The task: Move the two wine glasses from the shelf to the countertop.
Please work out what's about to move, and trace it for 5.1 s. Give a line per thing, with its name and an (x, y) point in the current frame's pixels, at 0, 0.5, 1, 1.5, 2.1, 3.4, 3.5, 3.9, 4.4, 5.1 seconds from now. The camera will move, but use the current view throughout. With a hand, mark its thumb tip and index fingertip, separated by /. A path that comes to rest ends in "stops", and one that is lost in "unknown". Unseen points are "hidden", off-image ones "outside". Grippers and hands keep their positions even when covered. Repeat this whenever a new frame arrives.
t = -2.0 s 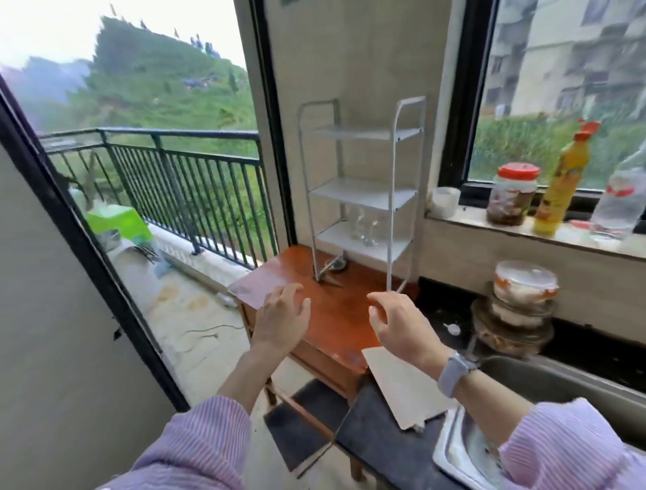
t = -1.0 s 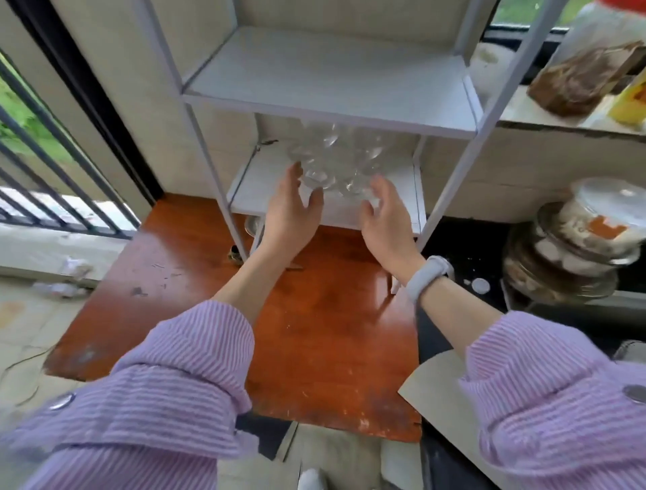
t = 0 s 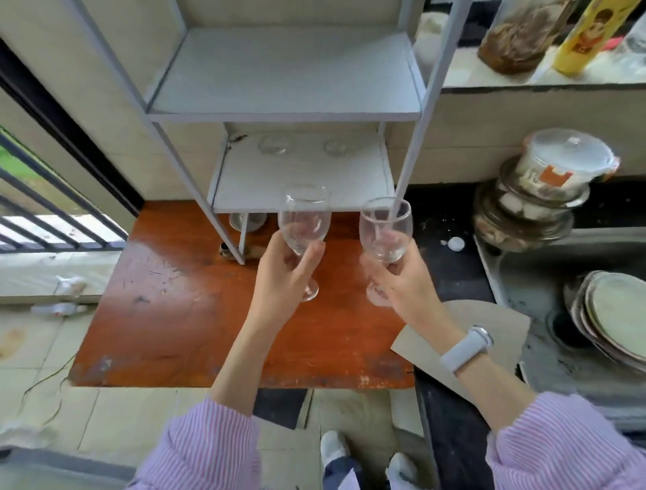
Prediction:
small clear wine glass: (305, 230) outside outside hidden hidden outside outside stops
small clear wine glass: (385, 240) outside hidden hidden hidden hidden hidden hidden hidden hidden
left hand: (321, 241)/(313, 232) outside unknown
right hand: (358, 256)/(372, 236) outside unknown

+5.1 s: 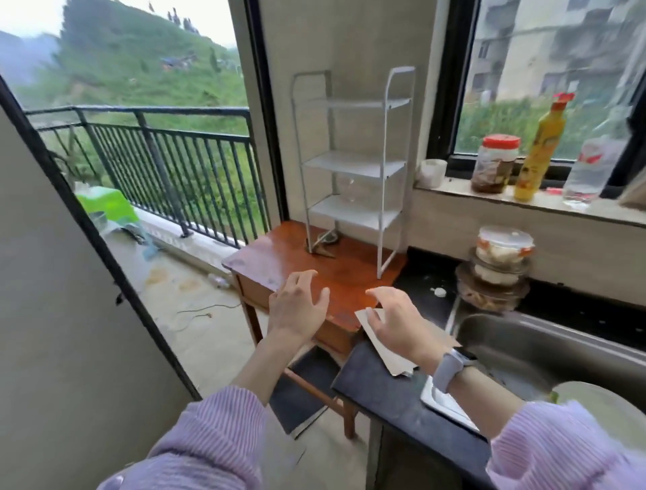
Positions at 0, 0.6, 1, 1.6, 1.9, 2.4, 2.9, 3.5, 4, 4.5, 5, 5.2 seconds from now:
small clear wine glass: (348, 189) (348, 189) (348, 189) (350, 182) (350, 185) (331, 207) (404, 273) outside hidden hidden hidden hidden
small clear wine glass: hidden (375, 193) (375, 193) (376, 187) (373, 190) (355, 216) (424, 293) hidden hidden hidden hidden hidden
left hand: (324, 285)/(314, 270) (309, 222)/(308, 215) (333, 206)/(332, 197) (354, 188)/(343, 179) (353, 185)/(347, 181) (333, 209)/(331, 206) (400, 279)/(403, 270) unknown
right hand: (365, 304)/(366, 287) (333, 231)/(339, 220) (345, 216)/(353, 206) (368, 194)/(379, 188) (366, 192)/(375, 189) (343, 220)/(353, 219) (404, 294)/(419, 292) unknown

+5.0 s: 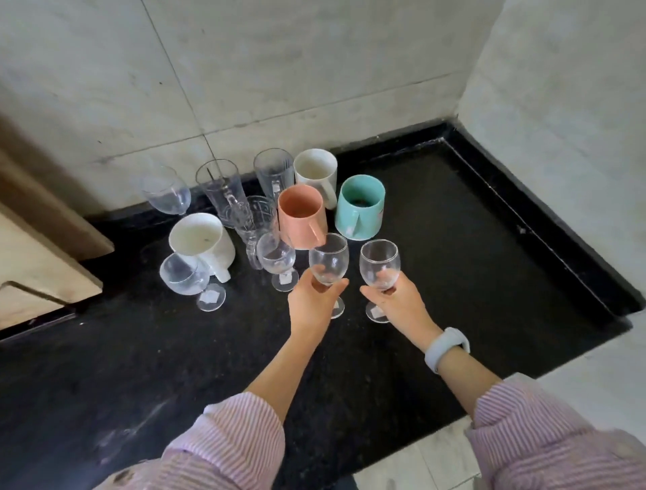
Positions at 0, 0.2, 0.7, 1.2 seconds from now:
small clear wine glass: (329, 267) (335, 248) (338, 242) (340, 240)
small clear wine glass: (380, 272) (381, 250) (378, 239) (377, 236)
left hand: (346, 277)/(331, 268) (351, 260)/(338, 253) (349, 257)/(337, 248) (354, 294)/(337, 264)
right hand: (360, 286)/(370, 276) (361, 263)/(371, 251) (360, 254)/(372, 240) (363, 284)/(372, 254)

